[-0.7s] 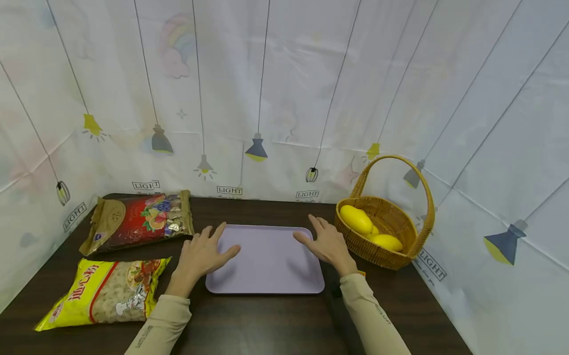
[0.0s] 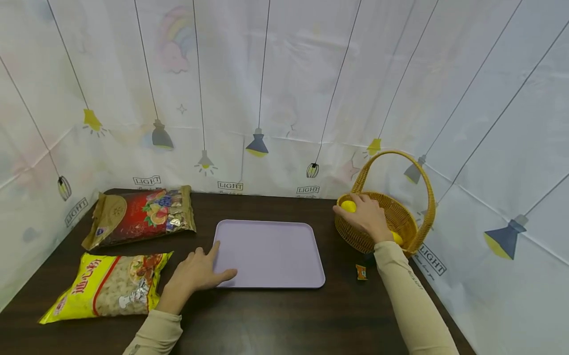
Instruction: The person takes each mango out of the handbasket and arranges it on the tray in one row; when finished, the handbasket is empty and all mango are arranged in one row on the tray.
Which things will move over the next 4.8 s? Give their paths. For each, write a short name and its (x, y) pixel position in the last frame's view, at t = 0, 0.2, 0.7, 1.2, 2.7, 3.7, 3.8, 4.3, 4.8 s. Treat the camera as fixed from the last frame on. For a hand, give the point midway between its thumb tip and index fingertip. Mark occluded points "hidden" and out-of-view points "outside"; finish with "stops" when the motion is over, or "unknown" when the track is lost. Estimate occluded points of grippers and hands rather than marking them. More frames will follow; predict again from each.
yellow mango: (351, 208) (354, 209) (352, 210) (345, 204) (278, 234) (237, 232) (233, 232) (223, 231) (225, 231)
left hand: (239, 253) (237, 258) (234, 265) stops
right hand: (350, 200) (356, 203) (359, 207) (352, 200) (283, 229) (244, 228) (241, 228) (231, 226) (237, 222)

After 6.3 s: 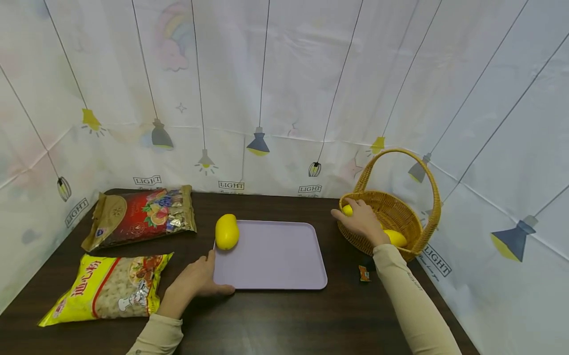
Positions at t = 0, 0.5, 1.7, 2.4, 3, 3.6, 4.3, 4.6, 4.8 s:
yellow mango: (366, 225) (366, 225) (366, 225) (369, 218) (363, 211) (340, 206) (286, 217) (267, 228) (259, 233)
right hand: (347, 204) (367, 209) (369, 216) (375, 211) (373, 203) (347, 200) (293, 212) (276, 222) (267, 227)

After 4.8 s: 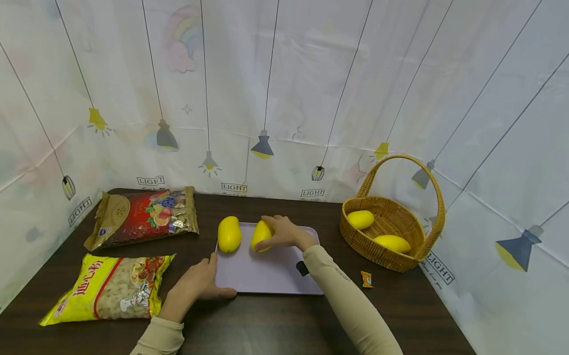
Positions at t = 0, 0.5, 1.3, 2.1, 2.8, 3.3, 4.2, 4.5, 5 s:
right hand: (270, 230) (263, 231) (258, 230) (270, 223) (310, 212) (340, 206) (364, 210) stops

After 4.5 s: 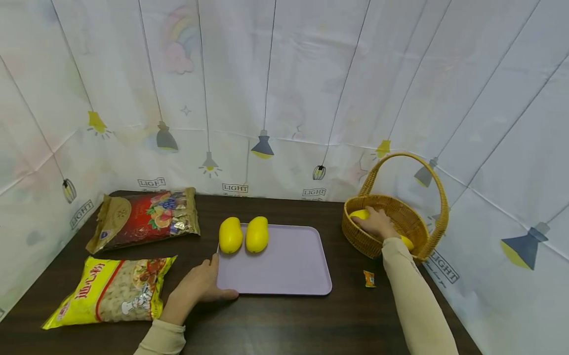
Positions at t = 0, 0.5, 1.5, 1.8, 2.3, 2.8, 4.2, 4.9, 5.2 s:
yellow mango: (360, 216) (359, 216) (366, 213) (365, 209) (351, 206) (323, 214) (282, 233) stops
right hand: (366, 211) (365, 212) (373, 207) (371, 203) (358, 200) (331, 208) (291, 228) stops

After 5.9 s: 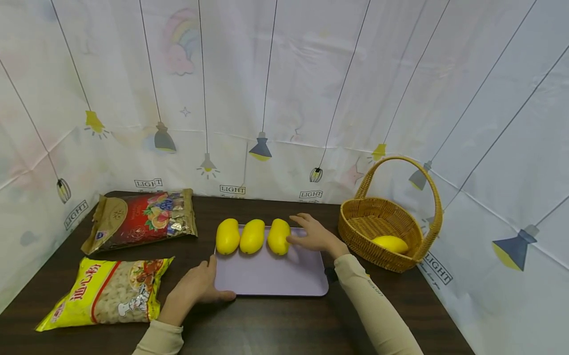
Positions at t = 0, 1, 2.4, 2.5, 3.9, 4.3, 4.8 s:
yellow mango: (389, 245) (389, 245) hidden hidden (379, 230) (378, 224) (371, 219)
right hand: (298, 226) (364, 215) (385, 227) (384, 227) (382, 223) (384, 212) (376, 207)

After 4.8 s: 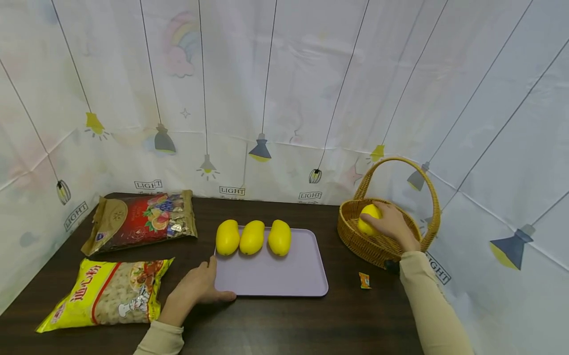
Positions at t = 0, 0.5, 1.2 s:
yellow mango: (370, 219) (349, 220) (322, 229)
right hand: (375, 207) (353, 208) (326, 218)

